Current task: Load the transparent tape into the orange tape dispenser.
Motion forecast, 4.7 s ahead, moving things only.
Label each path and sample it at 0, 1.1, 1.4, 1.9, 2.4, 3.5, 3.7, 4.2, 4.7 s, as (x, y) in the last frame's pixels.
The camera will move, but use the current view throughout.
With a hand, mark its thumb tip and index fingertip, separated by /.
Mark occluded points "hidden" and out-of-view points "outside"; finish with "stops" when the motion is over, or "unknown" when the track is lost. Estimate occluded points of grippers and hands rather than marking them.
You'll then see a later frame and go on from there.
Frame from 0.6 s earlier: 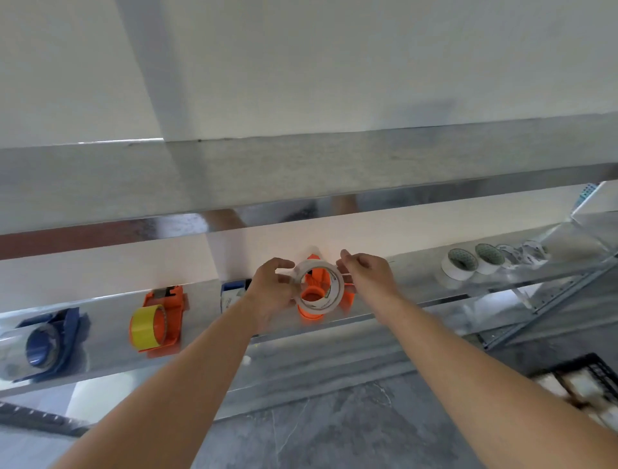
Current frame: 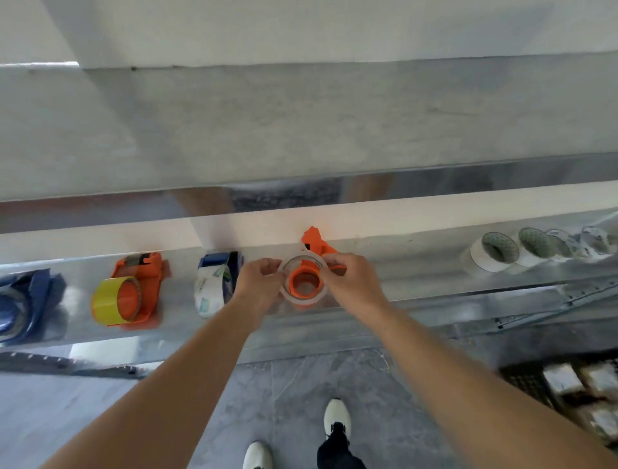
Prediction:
transparent tape roll: (305, 280) (306, 283) (308, 284) (308, 284) (308, 285) (305, 288) (304, 291) stops
orange tape dispenser: (313, 261) (313, 261) (318, 262) (316, 264) (315, 265) (304, 268) stops
left hand: (288, 273)/(291, 269) (290, 275)/(290, 271) (291, 275)/(290, 271) (294, 283)/(291, 275) (285, 273)/(291, 274) (305, 282)/(306, 281) (306, 290)/(305, 284) (313, 288)/(312, 284) (309, 289)/(313, 286)
right hand: (316, 267)/(312, 263) (322, 280)/(323, 278) (339, 268)/(344, 248) (331, 276)/(332, 262) (330, 281)/(330, 269) (303, 257)/(308, 263) (300, 257)/(301, 260) (295, 239)/(296, 242) (294, 221)/(296, 226)

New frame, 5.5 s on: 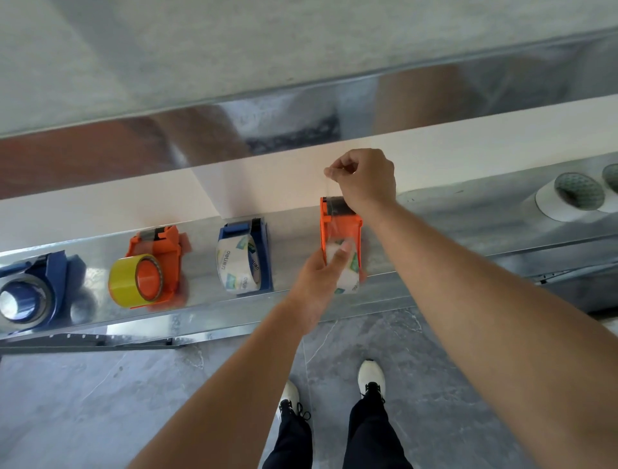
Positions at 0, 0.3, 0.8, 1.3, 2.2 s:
transparent tape roll: (343, 267) (344, 270) (339, 271) (330, 265) (352, 248)
left hand: (351, 244)/(356, 250) (353, 282)/(355, 264) (344, 281)/(349, 263) (335, 271)/(335, 254) (347, 222)/(345, 242)
right hand: (327, 167)/(334, 172) (329, 155)/(337, 160) (345, 210)/(343, 211) (345, 219)/(345, 217) (363, 209)/(379, 221)

